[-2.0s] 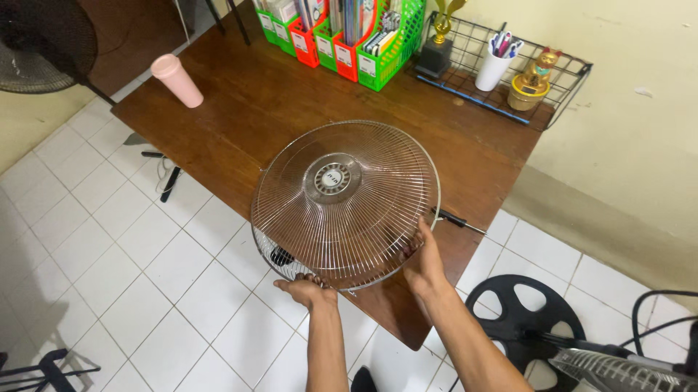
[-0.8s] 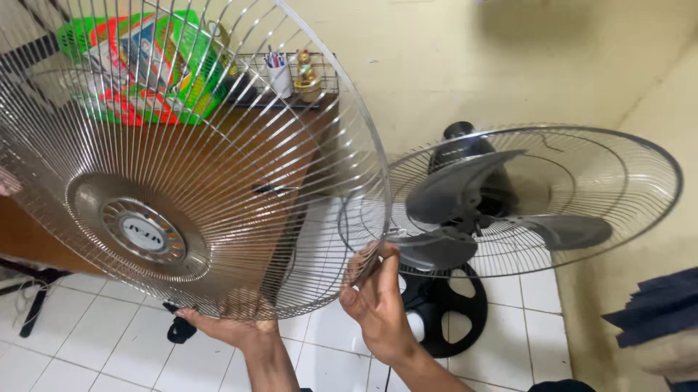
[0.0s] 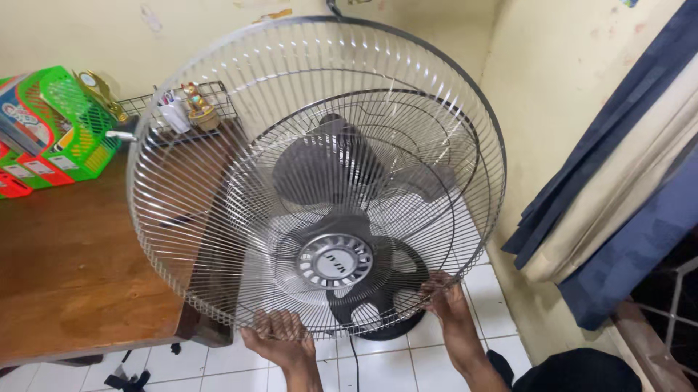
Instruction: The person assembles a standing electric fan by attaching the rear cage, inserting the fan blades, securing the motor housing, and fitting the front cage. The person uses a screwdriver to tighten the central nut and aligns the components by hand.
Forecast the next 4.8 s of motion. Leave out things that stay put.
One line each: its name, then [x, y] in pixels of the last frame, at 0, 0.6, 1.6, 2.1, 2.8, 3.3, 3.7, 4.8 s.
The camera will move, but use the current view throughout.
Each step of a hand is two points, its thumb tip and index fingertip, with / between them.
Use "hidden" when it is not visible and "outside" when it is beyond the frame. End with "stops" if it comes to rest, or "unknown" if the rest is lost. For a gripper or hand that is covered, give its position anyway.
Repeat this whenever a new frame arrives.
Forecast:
silver wire front fan cage: [322, 191] [347, 228] [381, 276] [378, 283] [373, 287] [372, 287] [366, 251] [346, 200]
left hand: [236, 330]/[263, 313] [241, 332]/[256, 339] [326, 303]/[284, 307] [308, 300]/[271, 301] [277, 282]/[263, 273] [258, 324]/[256, 302] [250, 301]/[238, 284] [243, 251]/[212, 237]
right hand: [437, 290]/[429, 275] [447, 324]/[444, 314] [375, 273]/[391, 223] [489, 254]/[532, 228] [506, 254]/[484, 254] [506, 255]/[484, 252] [510, 232]/[509, 219] [465, 173]/[471, 156]

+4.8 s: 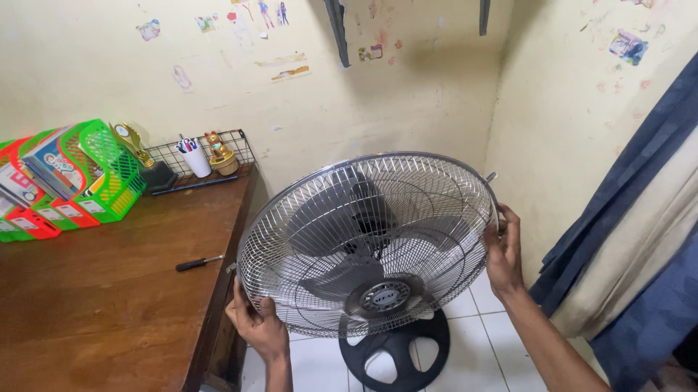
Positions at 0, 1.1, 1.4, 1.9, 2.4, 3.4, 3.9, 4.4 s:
silver wire front fan cage: [371, 246] [361, 237] [361, 238] [357, 239] [363, 238] [356, 237] stops
left hand: [268, 296]/[238, 279] [258, 270]/[236, 258] [254, 267]/[238, 251] [393, 275]/[344, 219] [458, 239]/[435, 176] [462, 236]/[435, 178] [465, 226]/[433, 176] [474, 228]/[438, 176]
right hand: [491, 223]/[496, 205] [483, 212]/[487, 200] [483, 223]/[488, 210] [481, 230]/[491, 217] [465, 245]/[492, 214] [459, 242]/[486, 207] [486, 204]/[480, 209] [486, 204]/[485, 209]

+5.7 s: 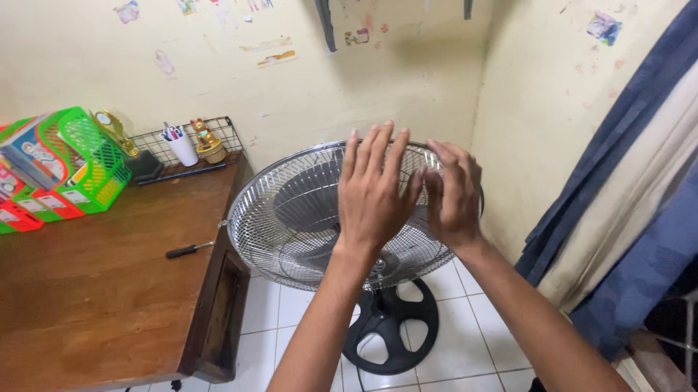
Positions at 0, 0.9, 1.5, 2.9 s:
left hand: [419, 170]/[401, 134] [285, 247]/[214, 219] [272, 243]/[224, 228] [252, 245]/[224, 229]
right hand: [429, 171]/[432, 142] [302, 211]/[328, 133] [299, 202]/[333, 141] [428, 208]/[473, 161]

